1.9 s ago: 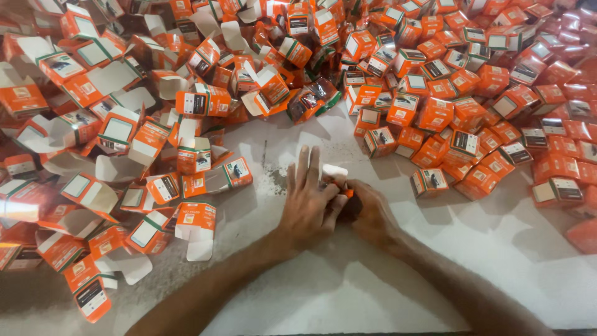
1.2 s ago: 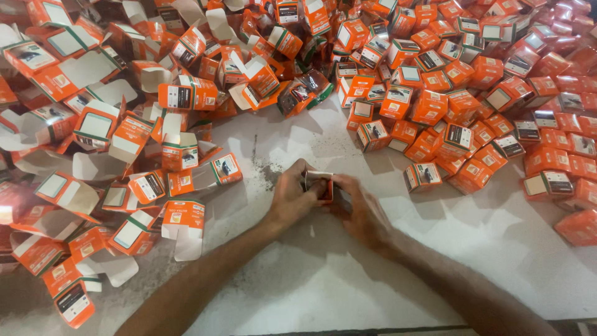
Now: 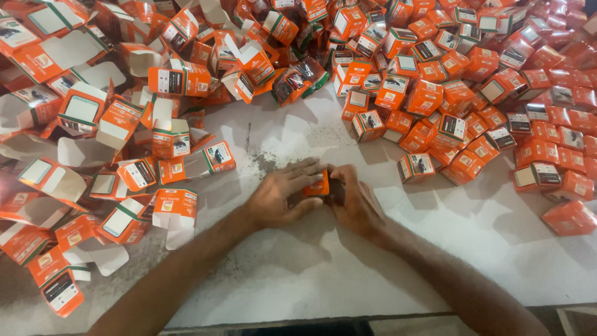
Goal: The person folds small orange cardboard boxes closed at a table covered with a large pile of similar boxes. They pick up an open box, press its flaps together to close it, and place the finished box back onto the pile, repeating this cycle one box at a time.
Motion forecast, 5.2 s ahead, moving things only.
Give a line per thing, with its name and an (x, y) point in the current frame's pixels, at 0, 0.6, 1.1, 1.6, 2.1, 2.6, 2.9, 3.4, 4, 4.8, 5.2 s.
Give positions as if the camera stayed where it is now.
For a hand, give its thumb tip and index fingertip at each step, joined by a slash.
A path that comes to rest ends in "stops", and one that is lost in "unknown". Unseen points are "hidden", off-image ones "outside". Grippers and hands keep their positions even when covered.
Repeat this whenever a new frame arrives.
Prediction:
small orange cardboard box: (211, 159) (211, 159) (269, 148) (362, 153) (360, 171) (340, 174) (335, 169) (328, 165) (324, 173) (327, 171) (325, 180)
small orange cardboard box: (172, 170) (172, 170) (229, 135) (263, 124) stops
orange and green plastic packet: hidden hidden hidden (304, 69) (337, 115) (336, 179) (335, 168) (329, 166) (328, 171) hidden hidden
left hand: (312, 197)/(319, 178) (311, 208)/(307, 196) (292, 181)/(310, 152) (318, 97)/(314, 60) (330, 138)/(330, 112) (343, 197)/(343, 168) (332, 173)/(339, 154) (326, 162)/(319, 158) (327, 166)/(321, 163) (319, 178)/(324, 169) (306, 207)/(315, 190)
right hand: (327, 198)/(336, 173) (316, 206)/(321, 172) (318, 198)/(331, 146) (355, 172)/(369, 138) (354, 190)/(360, 165) (341, 192)/(341, 164) (335, 191)/(338, 162) (331, 187)/(343, 156) (330, 191)/(333, 168) (329, 185)/(347, 162) (321, 196)/(329, 159)

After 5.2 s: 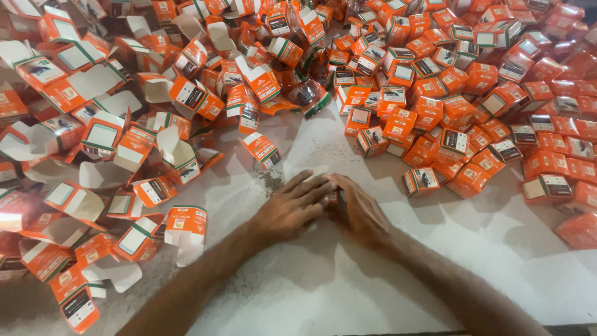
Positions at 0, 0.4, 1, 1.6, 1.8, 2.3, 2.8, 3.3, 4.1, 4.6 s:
small orange cardboard box: (331, 196) (390, 171) (397, 172) stops
small orange cardboard box: (261, 149) (274, 154) (357, 176) (349, 191) (344, 192) (338, 187) (337, 185) (331, 184) (324, 185) (322, 181)
orange and green plastic packet: (311, 96) (311, 96) (322, 95) (300, 161) (335, 190) (327, 182) (330, 182) (333, 187) (323, 190) hidden
left hand: (313, 224)/(321, 207) (283, 178)/(277, 145) (335, 112)/(327, 88) (311, 177)/(303, 157) (331, 209)/(330, 198) (331, 209)/(332, 188) (334, 198)/(323, 169) (329, 190)/(325, 182) (324, 183)/(316, 176) (320, 176)/(317, 174)
right hand: (328, 212)/(333, 177) (333, 194)/(353, 153) (353, 192)/(366, 160) (347, 208)/(348, 184) (336, 202)/(336, 179) (332, 207)/(335, 179) (336, 205)/(337, 176) (334, 207)/(332, 175) (331, 206)/(336, 176) (328, 200)/(331, 182)

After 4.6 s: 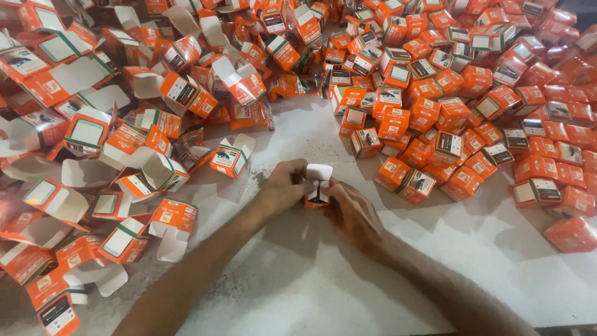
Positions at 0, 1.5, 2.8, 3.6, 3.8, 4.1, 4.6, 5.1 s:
small orange cardboard box: (317, 189) (415, 139) (412, 161) stops
small orange cardboard box: (229, 158) (323, 178) (317, 196) (310, 197) (309, 200) (310, 201) (315, 204) (316, 203)
orange and green plastic packet: (251, 115) (251, 115) (314, 206) (310, 199) (308, 201) hidden hidden hidden
left hand: (316, 183)/(313, 181) (300, 215)/(304, 187) (309, 220)/(317, 196) (307, 194)/(299, 194) (306, 205)/(308, 195) (310, 195)/(306, 194) (309, 218)/(317, 205) (314, 225)/(316, 209)
right hand: (324, 208)/(327, 190) (318, 212)/(324, 175) (324, 221)/(314, 192) (315, 221)/(325, 187) (320, 223)/(314, 197) (317, 223)/(314, 204) (324, 220)/(334, 198) (326, 212)/(323, 184)

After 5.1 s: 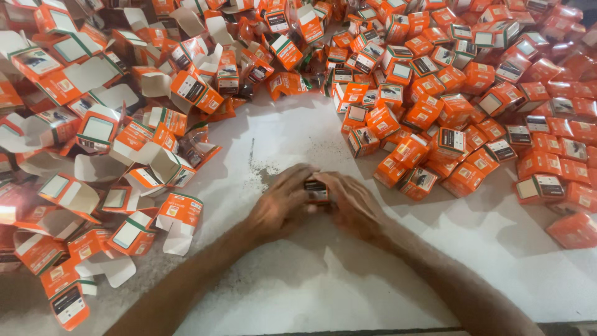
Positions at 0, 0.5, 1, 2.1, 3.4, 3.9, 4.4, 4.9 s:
small orange cardboard box: (317, 191) (499, 66) (528, 40) stops
small orange cardboard box: hidden (339, 68) (349, 164) (332, 162) (332, 135) (341, 174) (334, 157) (322, 161)
orange and green plastic packet: hidden hidden (316, 88) (285, 176) (299, 156) (336, 165) (330, 155) (322, 164)
left hand: (315, 210)/(316, 194) (350, 103)/(356, 82) (322, 92)/(318, 90) (294, 182)/(277, 171) (296, 166)/(288, 154) (325, 179)/(331, 161) (334, 157)/(331, 151) (320, 158)/(314, 158)
right hand: (327, 199)/(323, 170) (343, 191)/(362, 151) (336, 179)/(359, 134) (321, 182)/(334, 137) (329, 159)/(336, 129) (331, 187)/(331, 160) (333, 180)/(331, 151) (328, 179)/(341, 148)

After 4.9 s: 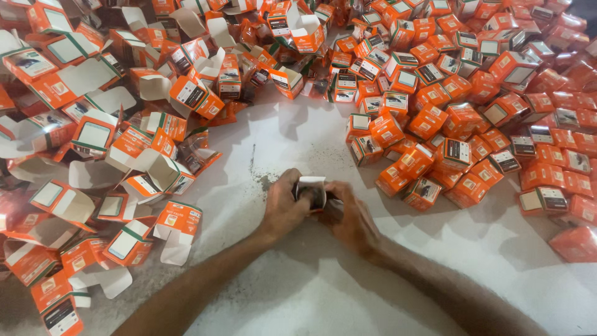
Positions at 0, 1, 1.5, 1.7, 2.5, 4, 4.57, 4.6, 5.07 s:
small orange cardboard box: (311, 195) (315, 207) (320, 210) (321, 207) hidden hidden hidden hidden hidden
small orange cardboard box: (196, 96) (196, 96) (196, 96) (196, 96) (329, 178) (324, 186) (316, 188) (317, 188) (321, 190)
left hand: (308, 191)/(302, 191) (314, 226)/(315, 204) (317, 233)/(308, 223) (309, 225)/(305, 210) (300, 142)/(294, 140) (319, 197)/(322, 181) (315, 176)/(310, 171) (315, 176)/(310, 172) (263, 116)/(271, 126)
right hand: (315, 213)/(328, 184) (324, 220)/(335, 193) (324, 227)/(331, 193) (326, 213)/(335, 179) (327, 201)/(347, 169) (329, 211)/(326, 178) (325, 210)/(332, 176) (326, 211)/(330, 178) (327, 208)/(326, 184)

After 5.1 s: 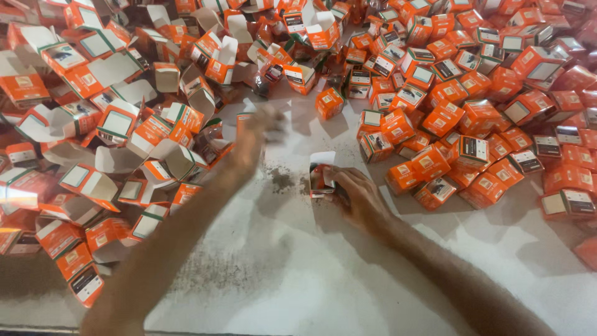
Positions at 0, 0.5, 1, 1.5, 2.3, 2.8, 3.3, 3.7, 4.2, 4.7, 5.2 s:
small orange cardboard box: (323, 178) (324, 176) (316, 175) (313, 182) (319, 188) (321, 182) (404, 90) stops
small orange cardboard box: (244, 124) (244, 124) (244, 124) (244, 124) (244, 124) (231, 135) (329, 188) (321, 167) (312, 176) (317, 174) (314, 181)
orange and green plastic packet: (213, 142) (213, 142) (213, 142) (213, 142) (213, 142) (213, 142) (213, 142) (206, 127) (279, 145) (321, 182) (318, 184)
left hand: (267, 105)/(276, 115) (155, 10)/(157, 10) (310, 161)/(316, 158) (312, 178)/(320, 166) (312, 200)/(312, 194) (256, 117)/(237, 87) (310, 193)/(322, 176) (238, 148)/(227, 125) (279, 163)/(280, 144) (313, 202)/(319, 166) (322, 185)/(322, 171)
right hand: (328, 197)/(328, 173) (326, 194)/(328, 170) (325, 195)/(325, 173) (325, 198)/(327, 177) (329, 200)/(336, 177) (328, 188)/(337, 154) (338, 181)/(333, 156) (321, 192)/(326, 164) (313, 197)/(325, 180) (318, 198)/(326, 179) (319, 201)/(320, 176)

